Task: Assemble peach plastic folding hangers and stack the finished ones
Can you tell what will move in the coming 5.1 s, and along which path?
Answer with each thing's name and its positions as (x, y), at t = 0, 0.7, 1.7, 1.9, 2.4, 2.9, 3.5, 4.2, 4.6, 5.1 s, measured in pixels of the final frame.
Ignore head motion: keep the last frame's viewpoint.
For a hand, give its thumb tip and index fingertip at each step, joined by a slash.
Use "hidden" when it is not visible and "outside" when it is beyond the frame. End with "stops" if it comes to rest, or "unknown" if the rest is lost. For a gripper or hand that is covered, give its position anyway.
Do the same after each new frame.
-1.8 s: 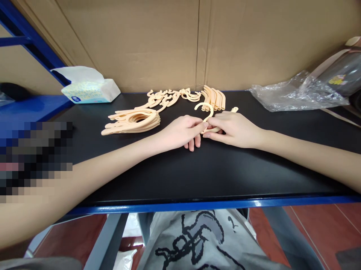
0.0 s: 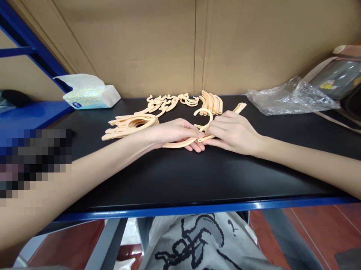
peach plastic folding hanger: (201, 137) (200, 135) (200, 136) (200, 136) (201, 132) (199, 128) (201, 131) stops
left hand: (207, 136)/(208, 145) (201, 135)/(197, 146) (202, 142)/(189, 143) (202, 144)/(188, 146) (206, 139)/(191, 143) (207, 130)/(206, 137) (206, 127)/(211, 135) stops
right hand: (204, 144)/(210, 137) (203, 142)/(211, 139) (203, 144)/(209, 140) (203, 145)/(208, 140) (205, 134)/(211, 136) (205, 134)/(209, 136) (207, 136)/(211, 136) stops

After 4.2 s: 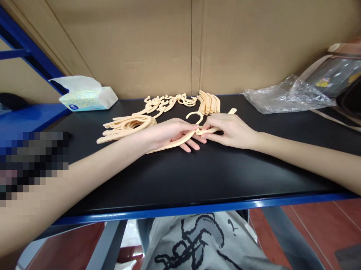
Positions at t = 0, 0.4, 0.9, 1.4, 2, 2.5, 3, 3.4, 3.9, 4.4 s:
left hand: (204, 128)/(209, 137) (205, 128)/(209, 137) (205, 128)/(210, 135) (206, 132)/(212, 136) (206, 129)/(210, 135) (206, 129)/(209, 138) (207, 130)/(209, 138) (205, 129)/(209, 139) (206, 135)/(209, 139) (208, 134)/(208, 141)

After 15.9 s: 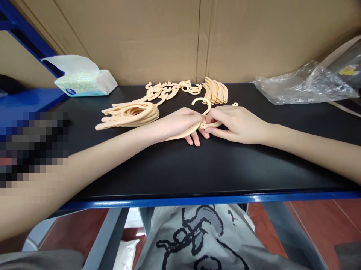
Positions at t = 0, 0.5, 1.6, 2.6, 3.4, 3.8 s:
left hand: (206, 120)/(210, 132) (206, 120)/(210, 132) (204, 128)/(196, 134) (207, 134)/(191, 135) (206, 116)/(196, 134) (210, 117)/(204, 133)
right hand: (207, 132)/(212, 128) (209, 130)/(211, 129) (208, 130)/(212, 128) (209, 135)/(215, 128) (209, 127)/(205, 126) (209, 124)/(208, 124)

